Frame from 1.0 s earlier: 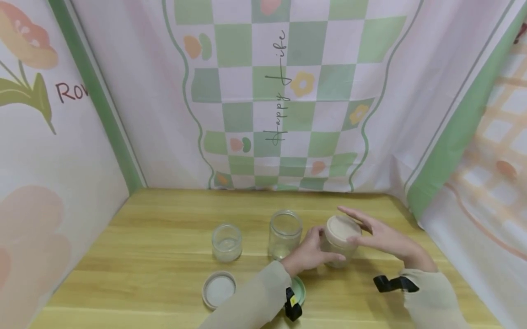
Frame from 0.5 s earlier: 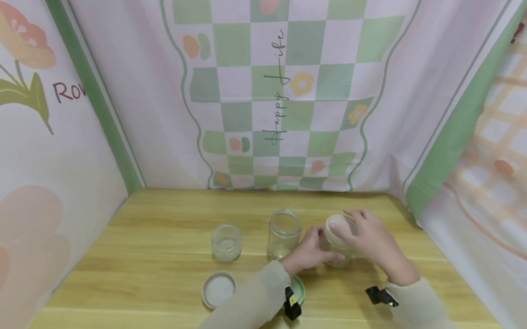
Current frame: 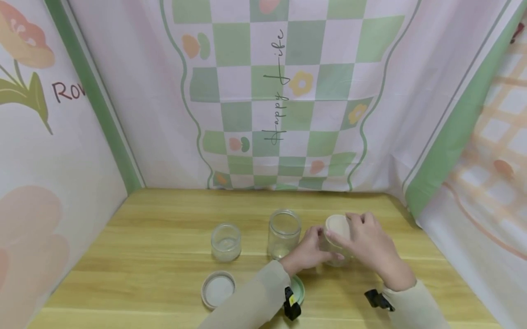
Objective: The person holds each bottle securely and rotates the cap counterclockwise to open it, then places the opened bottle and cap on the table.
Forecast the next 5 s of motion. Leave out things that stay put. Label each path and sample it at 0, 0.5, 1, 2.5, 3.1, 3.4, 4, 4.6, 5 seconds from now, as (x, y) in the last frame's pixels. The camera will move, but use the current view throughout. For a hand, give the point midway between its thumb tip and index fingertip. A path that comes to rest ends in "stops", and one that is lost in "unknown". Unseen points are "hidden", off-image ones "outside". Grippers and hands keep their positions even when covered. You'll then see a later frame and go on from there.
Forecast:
beige jar lid: (340, 228) (340, 227) (341, 228) (340, 228) (340, 227) (342, 225) (348, 226) (362, 245) (368, 262)
right hand: (348, 225) (348, 225) (351, 226) (344, 224) (344, 223) (346, 220) (353, 220) (367, 239) (373, 255)

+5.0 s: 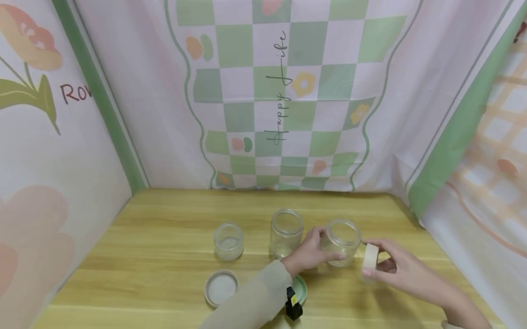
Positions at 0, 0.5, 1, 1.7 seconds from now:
beige jar lid: (371, 261) (364, 287) (354, 292) (353, 296)
right hand: (375, 255) (375, 279) (369, 286) (364, 297)

